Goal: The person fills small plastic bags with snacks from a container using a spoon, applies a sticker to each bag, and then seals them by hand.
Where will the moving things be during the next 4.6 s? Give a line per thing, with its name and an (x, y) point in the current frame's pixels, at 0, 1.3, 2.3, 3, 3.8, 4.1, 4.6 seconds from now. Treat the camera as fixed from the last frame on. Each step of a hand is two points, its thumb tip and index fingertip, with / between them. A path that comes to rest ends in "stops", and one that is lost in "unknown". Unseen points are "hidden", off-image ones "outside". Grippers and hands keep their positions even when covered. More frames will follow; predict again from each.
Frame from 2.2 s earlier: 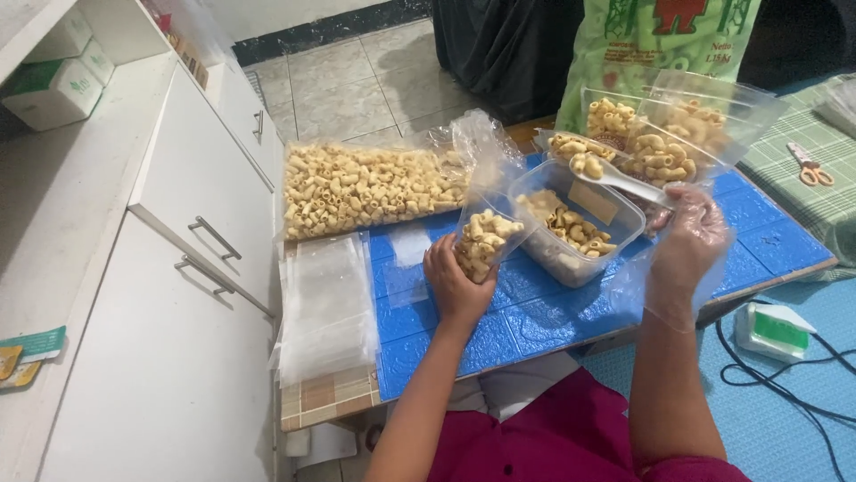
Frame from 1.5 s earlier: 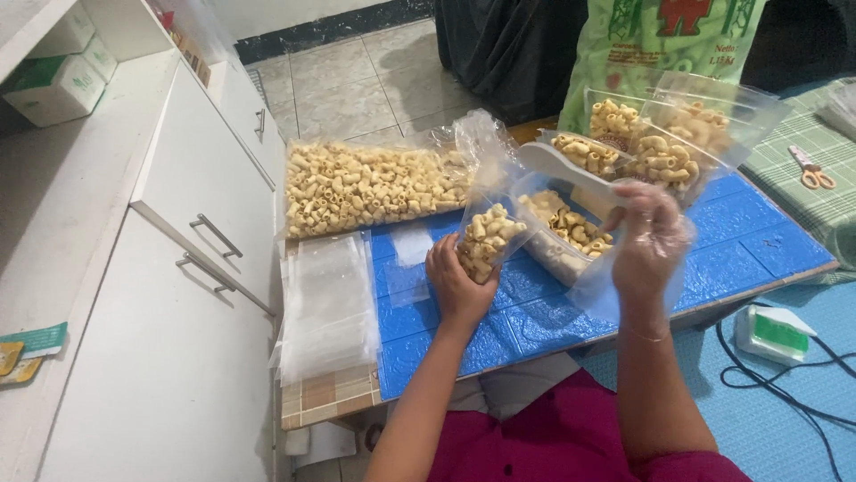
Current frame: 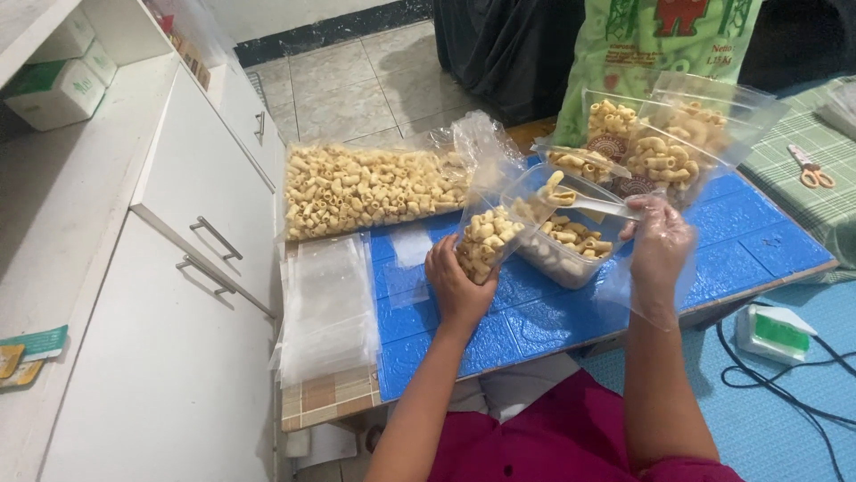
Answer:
white plastic spoon: (588, 204) (595, 231) (588, 203) (547, 186) (568, 230) (569, 220) (596, 200)
right hand: (653, 204)/(626, 203) (628, 201)/(624, 221) (655, 200)/(631, 207) (612, 189)/(584, 201) (597, 208)/(579, 221) (620, 201)/(595, 215) (661, 200)/(639, 204)

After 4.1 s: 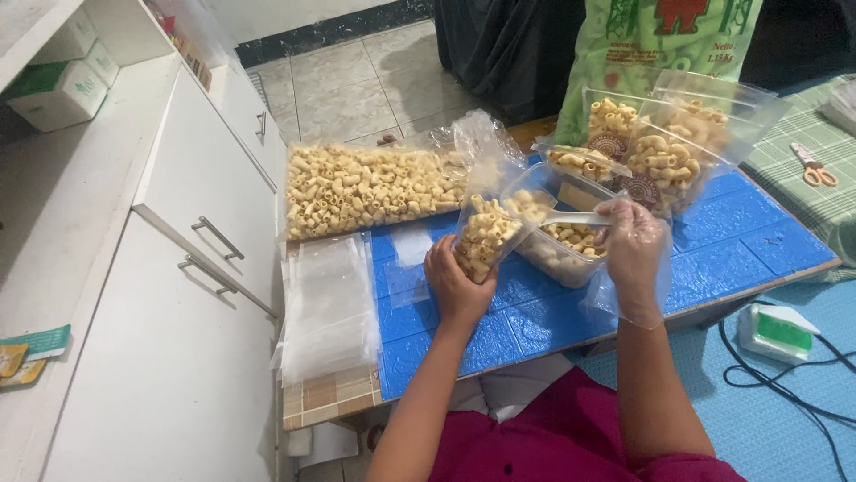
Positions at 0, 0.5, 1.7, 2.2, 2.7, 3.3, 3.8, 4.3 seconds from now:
white plastic spoon: (570, 218) (596, 198) (587, 239) hidden hidden hidden hidden hidden
small clear bag of snacks: (488, 233) (488, 233) (484, 231) (477, 231) (480, 243) (459, 245) (469, 256) (463, 245)
left hand: (494, 268)/(455, 237) (494, 265)/(453, 236) (494, 268)/(452, 238) (489, 264)/(445, 238) (517, 288)/(456, 248) (495, 267)/(439, 234) (502, 284)/(452, 235) (496, 272)/(458, 246)
right hand: (620, 199)/(595, 213) (662, 198)/(640, 201) (604, 206)/(613, 227) (504, 213)/(516, 187) (483, 215)/(496, 218) (460, 209)/(461, 215) (468, 258)/(477, 253) (463, 214)/(465, 220)

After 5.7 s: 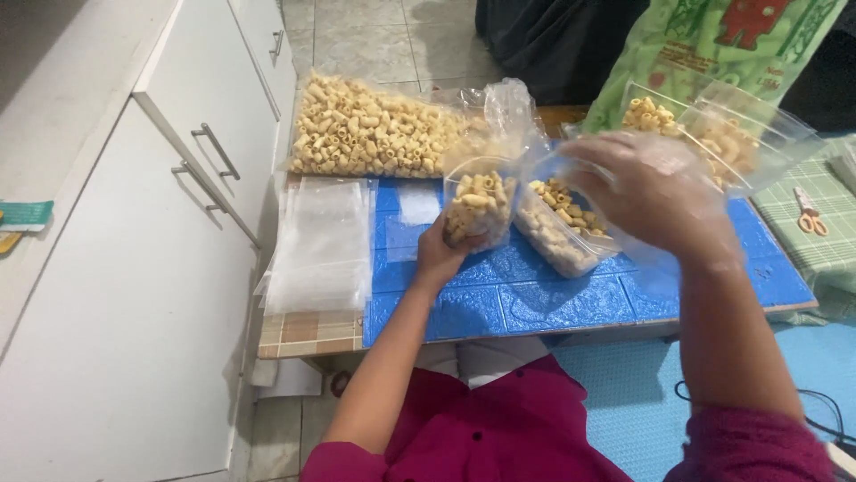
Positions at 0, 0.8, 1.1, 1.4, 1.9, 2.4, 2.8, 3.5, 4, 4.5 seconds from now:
small clear bag of snacks: (479, 204) (462, 190) (480, 164) (509, 159) (536, 149) stops
clear plastic snack tub: (570, 222) (602, 207) (612, 208) (607, 208) (617, 206) (608, 212) stops
clear adhesive film piece: (403, 238) (403, 238) (403, 238) (403, 238) (403, 238) (403, 238) (403, 240) (423, 230) (428, 226) (431, 226)
left hand: (485, 237)/(459, 206) (480, 225)/(443, 199) (492, 206)/(461, 177) (504, 191)/(482, 166) (519, 196)/(495, 164) (454, 248)/(455, 218) (422, 268)/(415, 239) (414, 232)/(414, 221) (420, 203)/(419, 186) (423, 202)/(430, 192)
right hand: (564, 170)/(558, 146) (616, 249)/(628, 242) (620, 247)/(635, 242) (617, 248)/(633, 241) (623, 255)/(657, 225) (546, 294)/(550, 300) (476, 249)/(476, 233) (438, 204)/(434, 194) (431, 211)/(435, 204) (434, 208)/(436, 196)

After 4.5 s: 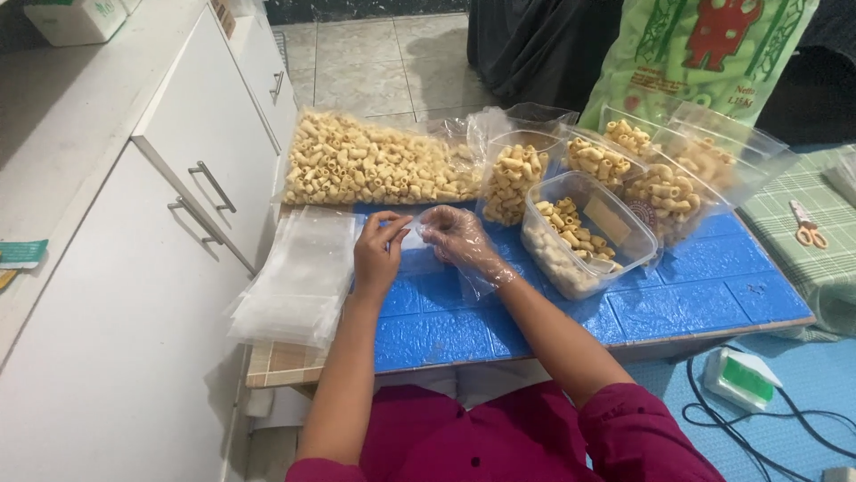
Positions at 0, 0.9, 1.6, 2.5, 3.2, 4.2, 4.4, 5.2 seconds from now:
left hand: (405, 228)/(411, 219) (410, 231)/(410, 223) (416, 236)/(414, 233) (413, 232)/(416, 218) (413, 243)/(407, 237) (422, 236)/(414, 237) (423, 241)/(399, 220) (427, 253)/(408, 208)
right hand: (416, 234)/(418, 222) (416, 239)/(417, 205) (417, 242)/(416, 205) (420, 238)/(420, 200) (419, 244)/(410, 211) (419, 254)/(423, 254) (425, 234)/(427, 232) (419, 230)/(414, 237)

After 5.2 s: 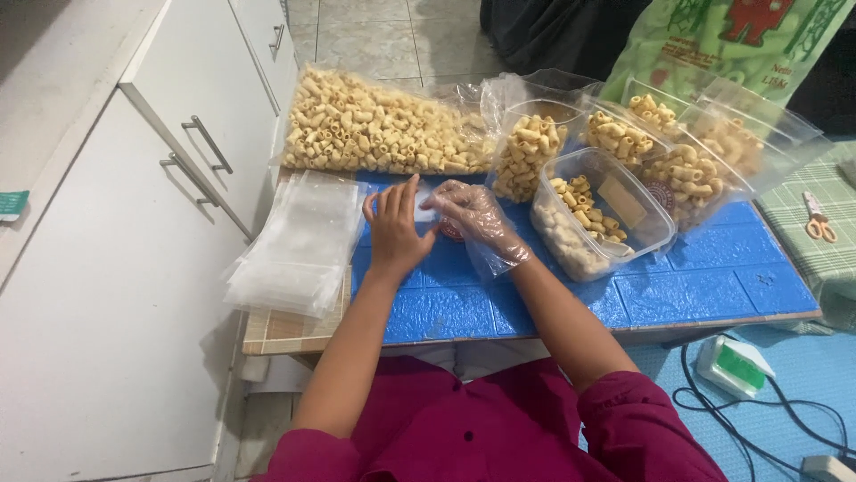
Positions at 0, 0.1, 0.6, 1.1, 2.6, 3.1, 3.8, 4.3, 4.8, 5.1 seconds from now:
left hand: (433, 227)/(417, 178) (433, 225)/(418, 177) (433, 228)/(428, 177) (416, 224)/(434, 180) (424, 213)/(410, 178) stops
right hand: (428, 202)/(423, 209) (428, 199)/(423, 207) (433, 194)/(431, 211) (437, 214)/(427, 210) (454, 235)/(454, 212) (452, 241)/(447, 205) (452, 234)/(443, 206) stops

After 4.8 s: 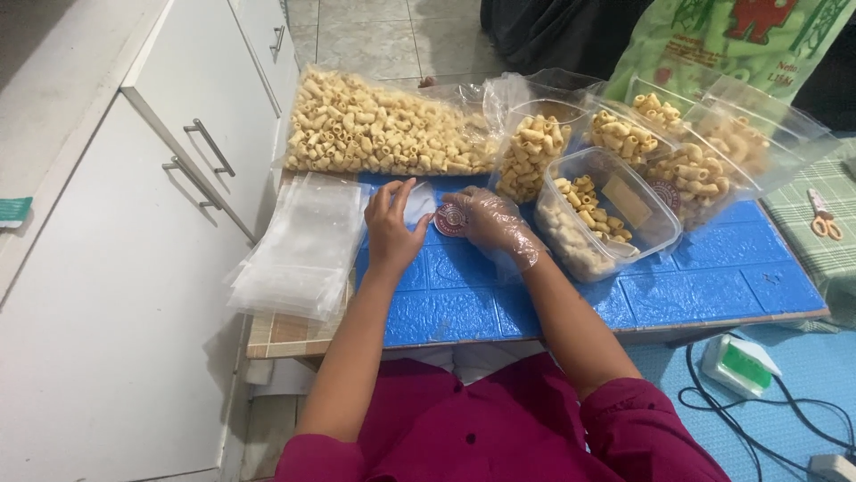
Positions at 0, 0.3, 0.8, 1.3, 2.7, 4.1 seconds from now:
round maroon label: (451, 220) (447, 221) (443, 221) (447, 220) (456, 178) (439, 202)
right hand: (456, 234)/(442, 201) (459, 232)/(443, 202) (438, 241)/(432, 211) (451, 216)/(453, 212) (457, 178)/(466, 186) (439, 199)/(446, 197)

